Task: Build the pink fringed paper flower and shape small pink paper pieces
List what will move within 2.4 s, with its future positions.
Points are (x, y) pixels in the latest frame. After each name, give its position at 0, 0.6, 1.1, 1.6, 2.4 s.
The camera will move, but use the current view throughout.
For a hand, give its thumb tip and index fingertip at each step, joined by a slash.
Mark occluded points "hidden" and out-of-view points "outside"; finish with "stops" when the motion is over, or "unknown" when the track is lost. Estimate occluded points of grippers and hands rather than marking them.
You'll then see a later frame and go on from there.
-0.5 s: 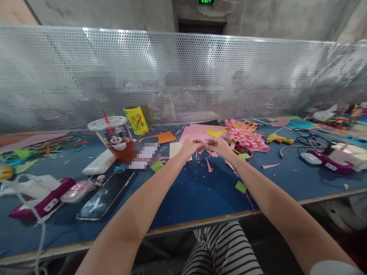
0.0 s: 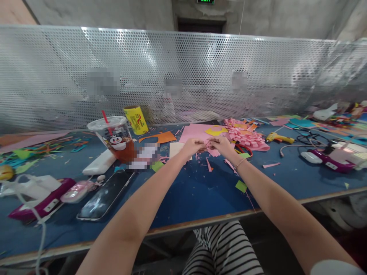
left hand: (207, 146)/(206, 147) (207, 146)/(206, 146) (206, 145)/(205, 147) (207, 146)/(205, 146) (203, 138)/(203, 141)

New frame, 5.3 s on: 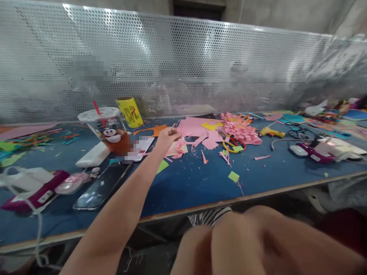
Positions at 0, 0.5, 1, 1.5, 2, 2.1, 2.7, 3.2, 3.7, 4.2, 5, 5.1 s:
small pink paper piece: (178, 132) (182, 132) (179, 138) (193, 143) stops
left hand: (182, 135)/(179, 135) (183, 135)/(180, 134) (188, 140)/(184, 139) (195, 144)/(193, 144) (193, 143)/(189, 140) (193, 142)/(188, 139) (194, 141)/(191, 138) (193, 140)/(189, 137) (194, 141)/(191, 140) stops

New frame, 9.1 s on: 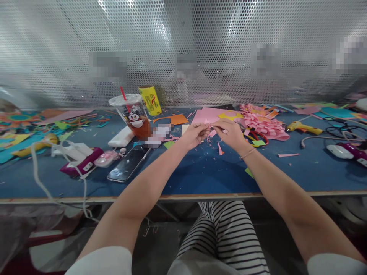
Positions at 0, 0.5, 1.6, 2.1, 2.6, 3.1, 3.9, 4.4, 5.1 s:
right hand: (215, 128)/(209, 127) (215, 127)/(210, 127) (217, 131)/(207, 128) (217, 125)/(215, 131) (213, 127)/(215, 136) (214, 128)/(216, 134) (213, 127)/(216, 134) (214, 129)/(218, 134) (217, 131)/(212, 131)

